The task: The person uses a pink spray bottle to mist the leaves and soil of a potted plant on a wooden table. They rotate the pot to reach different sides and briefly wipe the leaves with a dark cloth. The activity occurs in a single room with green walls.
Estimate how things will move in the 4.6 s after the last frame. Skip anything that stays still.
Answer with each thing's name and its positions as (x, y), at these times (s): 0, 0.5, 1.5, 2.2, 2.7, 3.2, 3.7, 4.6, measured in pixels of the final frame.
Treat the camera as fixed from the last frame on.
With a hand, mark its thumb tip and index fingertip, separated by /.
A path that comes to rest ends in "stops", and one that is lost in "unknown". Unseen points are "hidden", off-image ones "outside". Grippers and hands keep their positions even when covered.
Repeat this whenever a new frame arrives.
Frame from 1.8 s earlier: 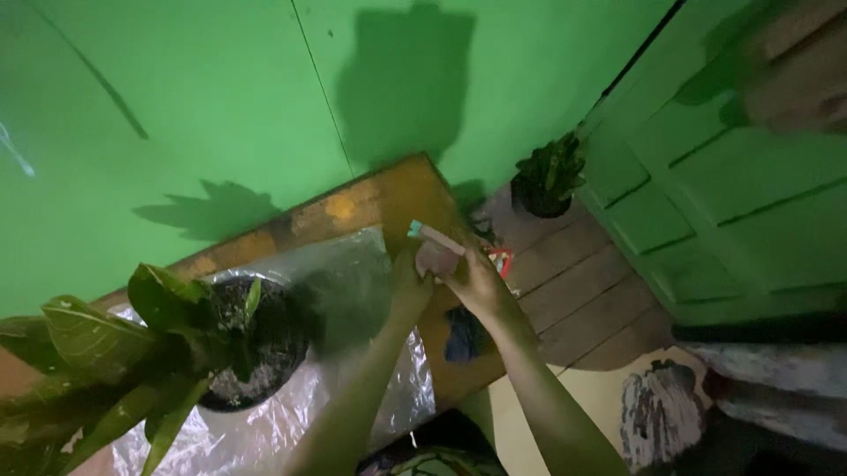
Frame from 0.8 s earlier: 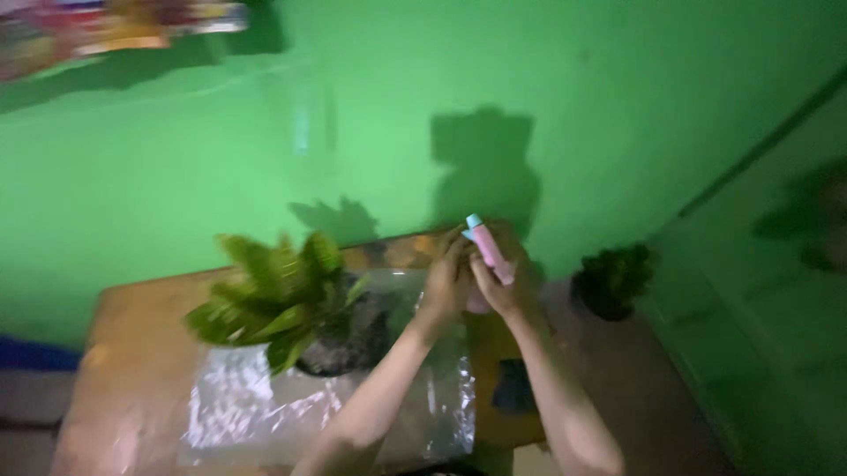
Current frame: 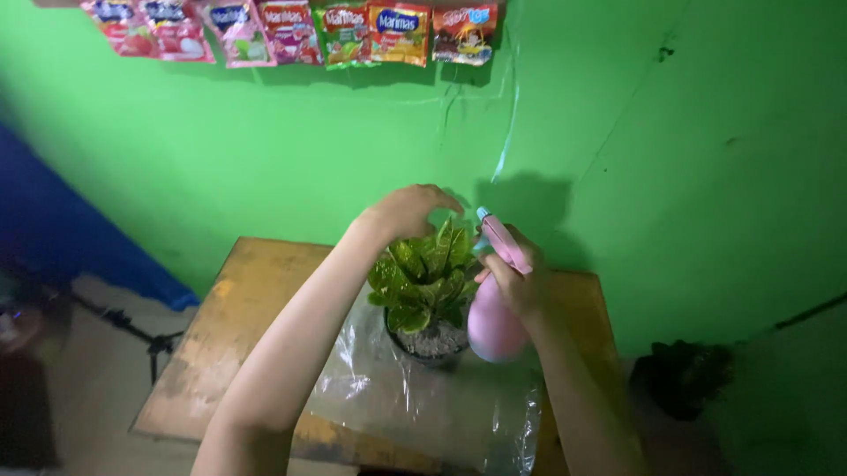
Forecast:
pink spray bottle: (498, 301) (451, 304) (337, 314) (358, 317) (356, 325) (350, 311) (447, 297) (473, 298)
left hand: (430, 230)/(456, 213) (456, 223)/(459, 214) (465, 221)/(470, 213) (389, 232)/(397, 231) (362, 196)/(367, 192) (371, 230)/(377, 225) (381, 226)/(388, 225) (381, 236)/(368, 226)
right hand: (481, 256)/(481, 232) (451, 249)/(467, 234) (355, 275)/(372, 257) (377, 279)/(399, 258) (371, 286)/(387, 267) (367, 277)/(386, 252) (454, 258)/(474, 221) (443, 264)/(437, 232)

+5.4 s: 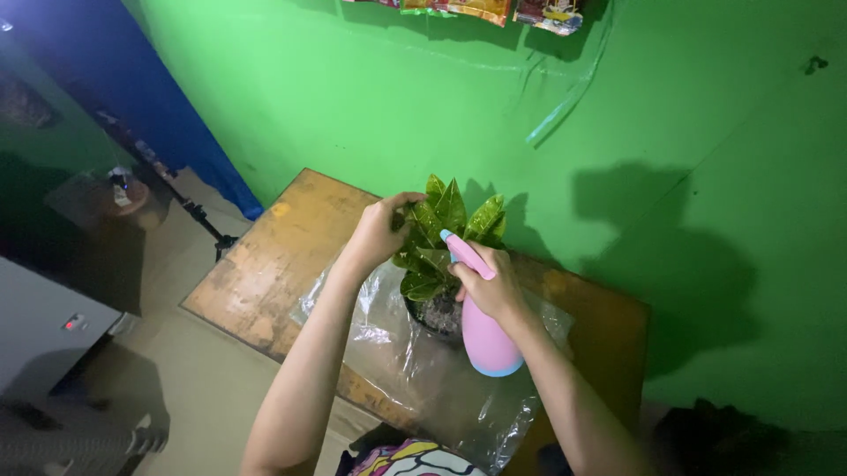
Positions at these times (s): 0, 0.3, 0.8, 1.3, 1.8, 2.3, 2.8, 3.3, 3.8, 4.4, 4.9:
pink spray bottle: (486, 317) (489, 320) (504, 322) (510, 330) (512, 339) (513, 342) (512, 339) (518, 339) (516, 335) (515, 336) (581, 341)
left hand: (407, 230)/(423, 201) (413, 230)/(429, 200) (414, 234)/(429, 203) (412, 234)/(426, 205) (410, 234)/(424, 204) (410, 235)/(427, 204) (409, 234)/(426, 204) (412, 232)/(427, 203) (411, 229)/(428, 198) (413, 227)/(435, 195) (578, 257)/(590, 249)
right hand: (452, 270)/(450, 264) (456, 276)/(450, 268) (468, 273)/(462, 265) (475, 281)/(473, 280) (474, 289)/(473, 287) (478, 293)/(474, 290) (478, 291)/(478, 290) (484, 289)/(482, 287) (484, 287)/(483, 286) (482, 287)/(481, 284) (576, 301)/(575, 305)

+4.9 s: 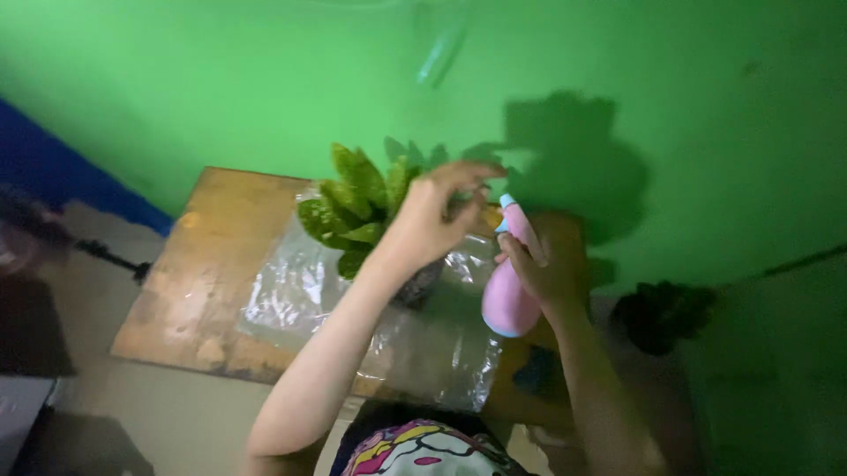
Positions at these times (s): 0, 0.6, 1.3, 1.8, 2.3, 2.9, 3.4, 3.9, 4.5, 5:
pink spray bottle: (512, 280) (554, 291) (543, 325) stops
dark cloth: (536, 372) (536, 372) (536, 372) (518, 356) (503, 226) (312, 193) (314, 218) (306, 212) (326, 229) (329, 233)
left hand: (485, 201)/(495, 190) (533, 313)/(529, 293) (516, 354)/(508, 343) (529, 359)/(522, 337) (481, 252)/(485, 201) (295, 194)/(293, 176) (269, 191)/(301, 180) (268, 185)/(314, 185) (275, 195)/(303, 183) (293, 203)/(298, 205)
right hand: (500, 242)/(501, 246) (552, 281)/(575, 253) (536, 329)/(571, 310) (530, 351)/(540, 336) (494, 220)/(504, 207) (327, 205)/(311, 180) (331, 231)/(312, 222) (318, 219)/(299, 208) (341, 238)/(322, 228) (343, 239)/(332, 237)

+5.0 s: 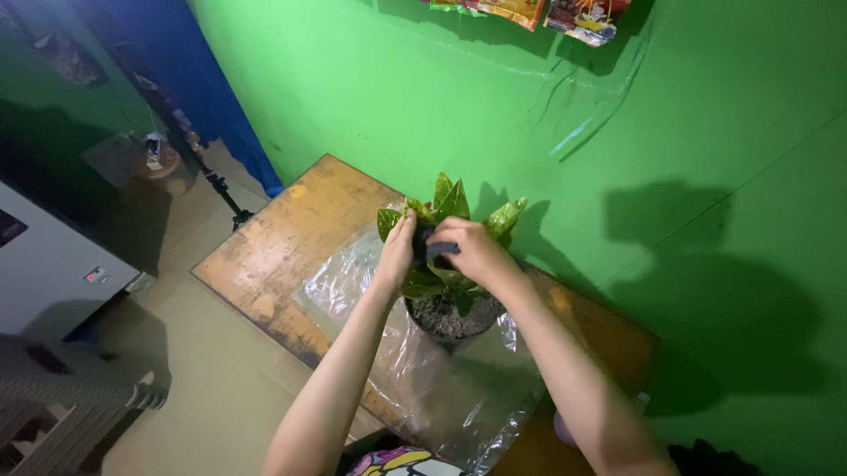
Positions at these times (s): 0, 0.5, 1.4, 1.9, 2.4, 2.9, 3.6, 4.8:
dark cloth: (434, 246) (445, 264) (445, 240) (440, 228) (446, 202) (383, 196) (369, 218) (435, 235)
left hand: (417, 211)/(414, 214) (417, 211)/(414, 214) (424, 212)/(421, 215) (416, 201)/(441, 207) (409, 197)/(417, 181) (375, 187)/(371, 165) (363, 214)/(361, 201) (430, 241)/(446, 205)
right hand: (442, 256)/(434, 250) (456, 264)/(442, 266) (445, 249)/(438, 237) (438, 235)/(430, 220) (450, 206)/(443, 183) (422, 183)/(411, 160) (382, 221)/(380, 189) (431, 204)/(448, 205)

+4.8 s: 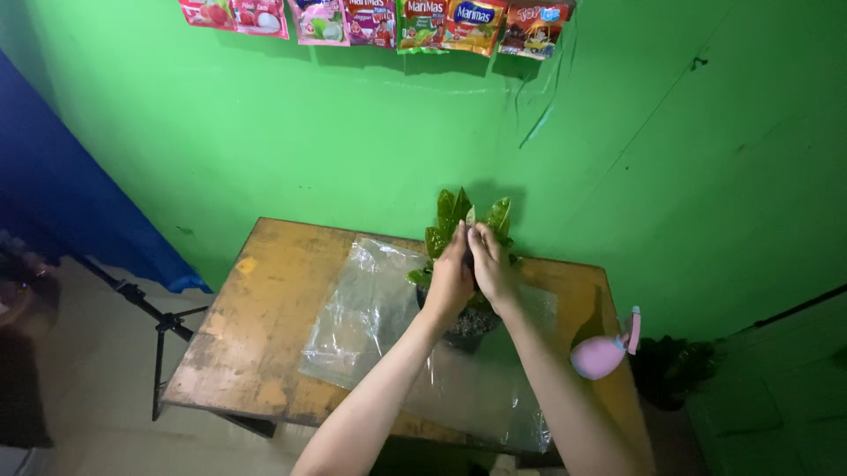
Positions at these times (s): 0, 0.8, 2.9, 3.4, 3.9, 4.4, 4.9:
pink spray bottle: (603, 353) (603, 353) (603, 353) (603, 353) (603, 353) (605, 336) (605, 336)
dark cloth: (467, 251) (467, 241) (468, 263) (564, 301) (568, 366) (577, 394) (577, 394)
left hand: (464, 259)/(470, 221) (456, 253)/(463, 213) (457, 279)/(456, 236) (544, 293)/(547, 266) (556, 352)/(549, 345) (586, 372)/(576, 328) (605, 358)/(592, 326)
right hand: (466, 224)/(467, 221) (480, 207)/(466, 220) (509, 224)/(491, 204) (590, 249)/(578, 246) (640, 307)/(634, 309) (599, 349)/(630, 312) (599, 320)/(609, 302)

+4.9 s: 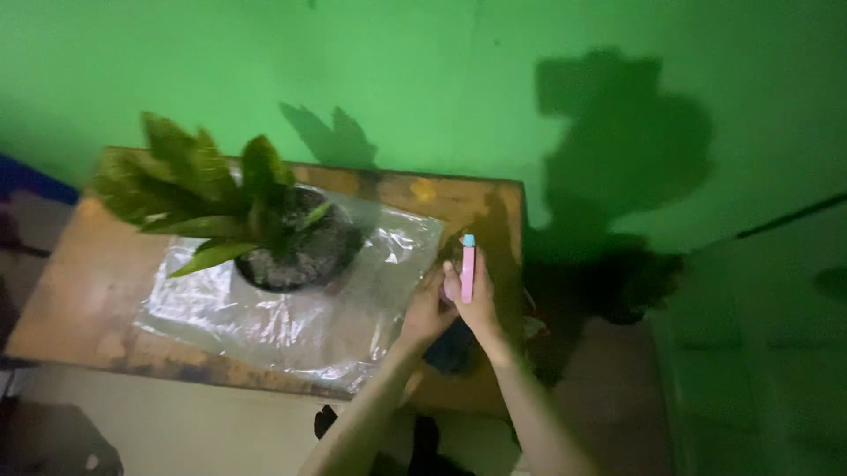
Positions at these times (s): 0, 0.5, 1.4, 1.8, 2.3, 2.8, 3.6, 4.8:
pink spray bottle: (461, 280) (357, 349) (319, 373) (319, 366) (319, 370) (313, 371) (319, 373) (336, 373)
left hand: (463, 305)/(452, 268) (277, 308)/(277, 301) (240, 292)/(220, 275) (246, 290)/(226, 273) (248, 292)/(226, 273) (243, 290)/(224, 274) stops
right hand: (448, 263)/(469, 239) (302, 287)/(313, 290) (268, 316)/(285, 326) (262, 307)/(281, 310) (254, 312)/(273, 318) (247, 316)/(272, 321) (246, 317)/(270, 327) (264, 318)/(287, 330)

